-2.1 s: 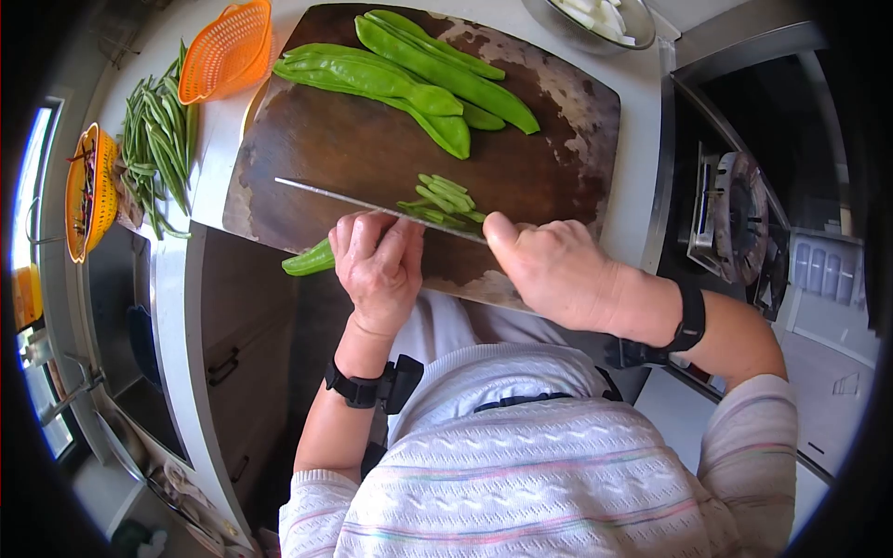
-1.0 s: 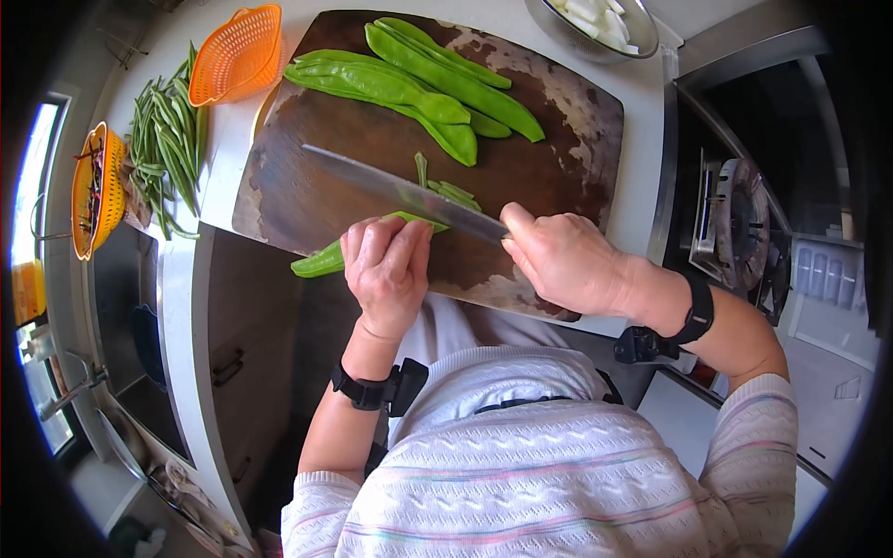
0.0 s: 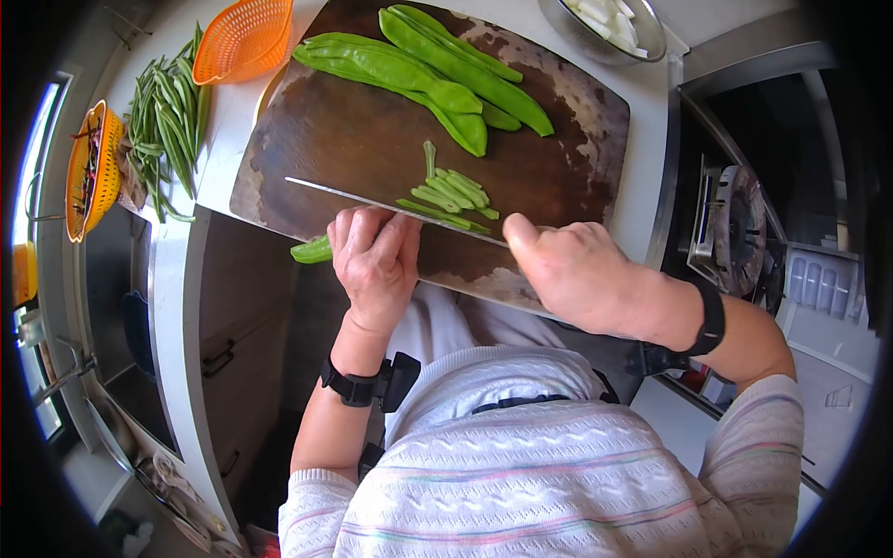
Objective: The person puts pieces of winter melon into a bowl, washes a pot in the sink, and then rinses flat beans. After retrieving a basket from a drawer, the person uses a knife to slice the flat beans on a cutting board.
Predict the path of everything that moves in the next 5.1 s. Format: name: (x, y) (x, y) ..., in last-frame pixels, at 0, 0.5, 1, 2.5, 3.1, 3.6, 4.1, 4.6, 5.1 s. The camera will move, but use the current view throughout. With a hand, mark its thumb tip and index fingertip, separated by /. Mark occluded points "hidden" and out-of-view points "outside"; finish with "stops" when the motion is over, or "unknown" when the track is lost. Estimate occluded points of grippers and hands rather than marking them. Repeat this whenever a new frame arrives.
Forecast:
steel kitchen knife: (419, 216) (424, 205) (445, 208) (415, 197) (408, 203) (400, 201) (399, 200) (458, 192) (454, 209)
green flat bean pod: (357, 236) (361, 233) (373, 234) (369, 233) (365, 234) (362, 234) (361, 233) (393, 227) (393, 226)
left hand: (411, 223)/(411, 216) (414, 220)/(411, 212) (427, 225)/(425, 218) (423, 227)/(423, 219) (415, 227)/(415, 217) (416, 227)/(414, 219) (415, 228)/(412, 220) (434, 235)/(445, 219) (435, 224)/(436, 215)
right hand: (528, 254)/(530, 242) (522, 250)/(533, 238) (554, 263)/(558, 252) (518, 249)/(520, 235) (497, 249)/(512, 236) (497, 248)/(511, 237) (487, 248)/(502, 234) (541, 247)/(558, 238) (554, 263)/(563, 254)

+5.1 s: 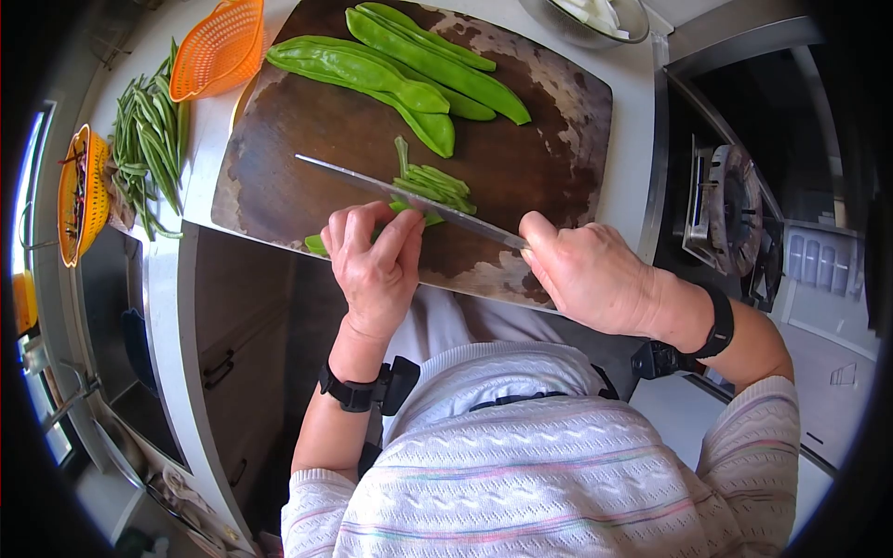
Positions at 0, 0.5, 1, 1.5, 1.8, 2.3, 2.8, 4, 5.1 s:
steel kitchen knife: (430, 208) (423, 207) (417, 202) (413, 204) (399, 194) (390, 198) (404, 210) (392, 210) (367, 204)
green flat bean pod: (371, 229) (368, 229) (365, 230) (364, 229) (364, 228) (362, 229) (358, 230) (353, 230) (349, 230)
left hand: (414, 224)/(414, 214) (414, 227)/(414, 218) (411, 225)/(410, 219) (409, 225)/(408, 218) (408, 226)/(407, 219) (407, 228)/(406, 221) (398, 230)/(397, 221) (395, 228)/(391, 221) (389, 232)/(387, 225)
right hand: (537, 257)/(546, 246) (542, 261)/(542, 245) (536, 257)/(534, 241) (530, 256)/(529, 240) (504, 238)/(507, 226) (483, 242)/(496, 228) (509, 255)/(524, 243) (494, 250)/(507, 235) (462, 245)/(478, 231)

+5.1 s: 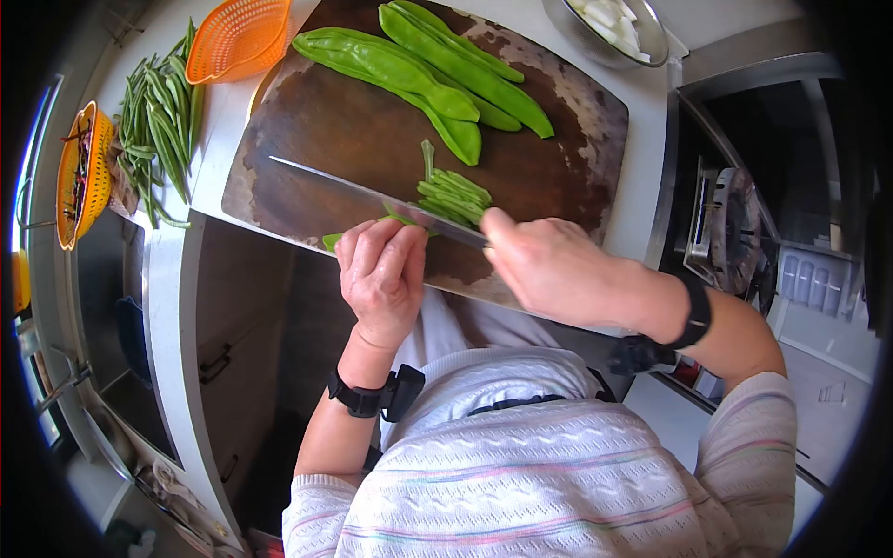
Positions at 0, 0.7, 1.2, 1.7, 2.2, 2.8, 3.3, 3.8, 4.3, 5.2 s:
steel kitchen knife: (399, 208) (415, 212) (408, 212) (401, 212) (387, 211) (382, 202) (368, 205) (409, 203) (421, 203) (405, 202)
green flat bean pod: (377, 233) (382, 233) (382, 233) (379, 234) (376, 235) (373, 234) (371, 234) (376, 235) (396, 229) (393, 229)
right hand: (491, 255)/(508, 242) (514, 261)/(531, 247) (508, 258)/(523, 244) (497, 256)/(516, 243) (486, 255)/(494, 242) (471, 246)/(487, 233) (463, 249)/(476, 235) (494, 254)/(514, 244) (503, 268)/(523, 261) (501, 274)/(515, 267)

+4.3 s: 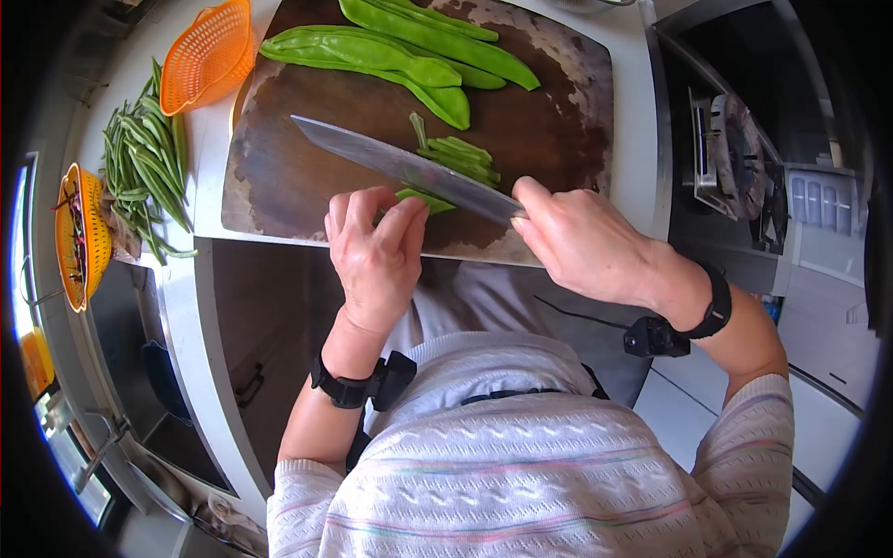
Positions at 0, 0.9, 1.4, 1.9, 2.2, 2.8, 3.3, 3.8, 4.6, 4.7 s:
steel kitchen knife: (423, 174) (406, 176) (399, 173) (392, 168) (395, 178) (394, 172) (387, 171) (398, 172) (386, 174) (390, 172)
right hand: (519, 223)/(537, 212) (518, 229)/(531, 219) (500, 222)/(517, 210) (489, 217)/(508, 206) (495, 224)/(513, 212) (493, 224)/(512, 210) (480, 220)/(495, 206) (497, 220)/(515, 211) (481, 224)/(498, 212) (488, 219)/(504, 210)

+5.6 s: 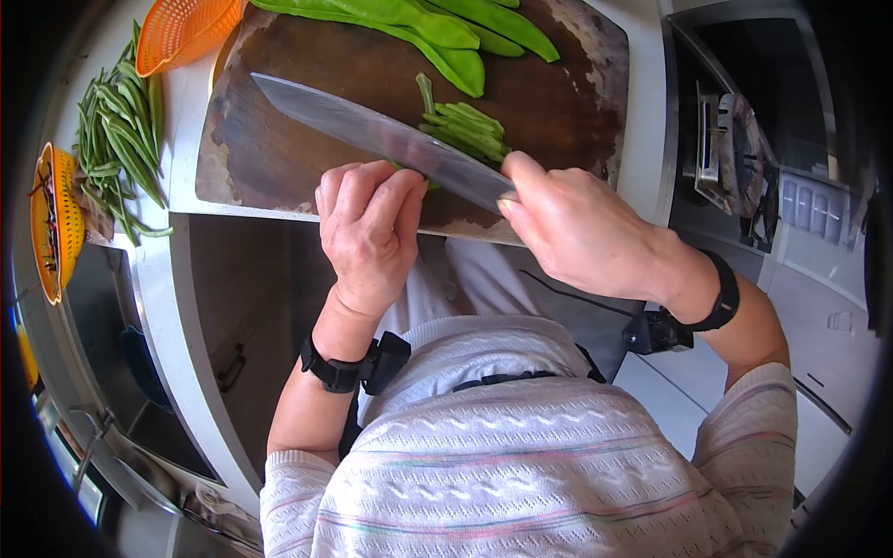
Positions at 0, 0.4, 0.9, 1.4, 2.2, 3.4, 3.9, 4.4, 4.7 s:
steel kitchen knife: (398, 142) (390, 137) (397, 144) (386, 138) (407, 150) (404, 156) (399, 152) (400, 149) (371, 141)
left hand: (412, 184)/(415, 176) (413, 188)/(416, 175) (415, 184)/(417, 174) (403, 188)/(408, 176) (400, 186)/(402, 175) stops
right hand: (508, 209)/(525, 197) (492, 197)/(513, 189) (494, 199)/(515, 191) (492, 200)/(513, 189) (514, 212)/(533, 198) (515, 220)/(537, 208) (512, 218)/(534, 203) (515, 215)/(534, 203) (480, 199)/(501, 187)

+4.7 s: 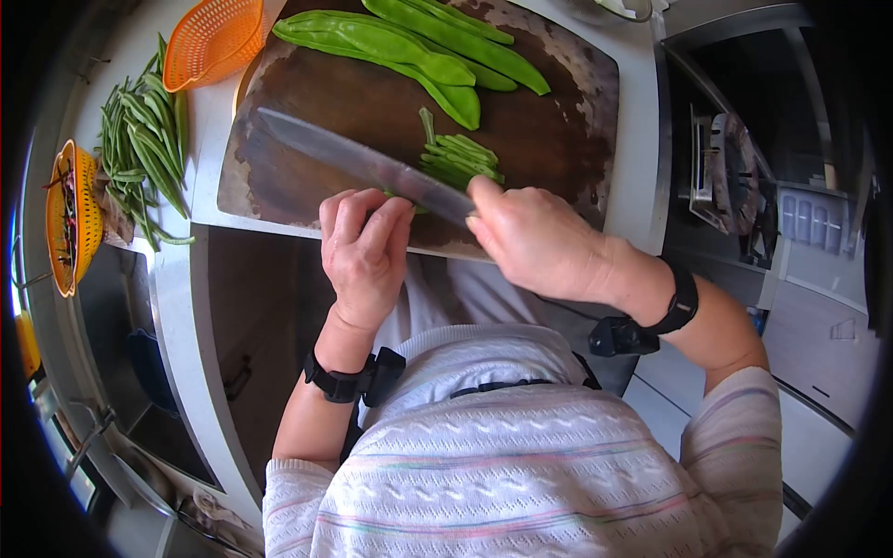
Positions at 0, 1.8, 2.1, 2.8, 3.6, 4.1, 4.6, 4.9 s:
steel kitchen knife: (382, 169) (396, 173) (372, 167) (390, 172) (406, 174) (404, 173) (405, 173) (394, 168)
left hand: (405, 212)/(404, 203) (399, 212)/(398, 203) (399, 213)/(398, 202) (376, 215)/(376, 204) (394, 214)/(396, 202) stops
right hand: (477, 221)/(495, 211) (489, 225)/(509, 217) (463, 221)/(484, 211) (485, 229)/(506, 221) (502, 233)/(523, 226) (503, 231)/(523, 220) (504, 231)/(523, 220) (482, 222)/(501, 209)

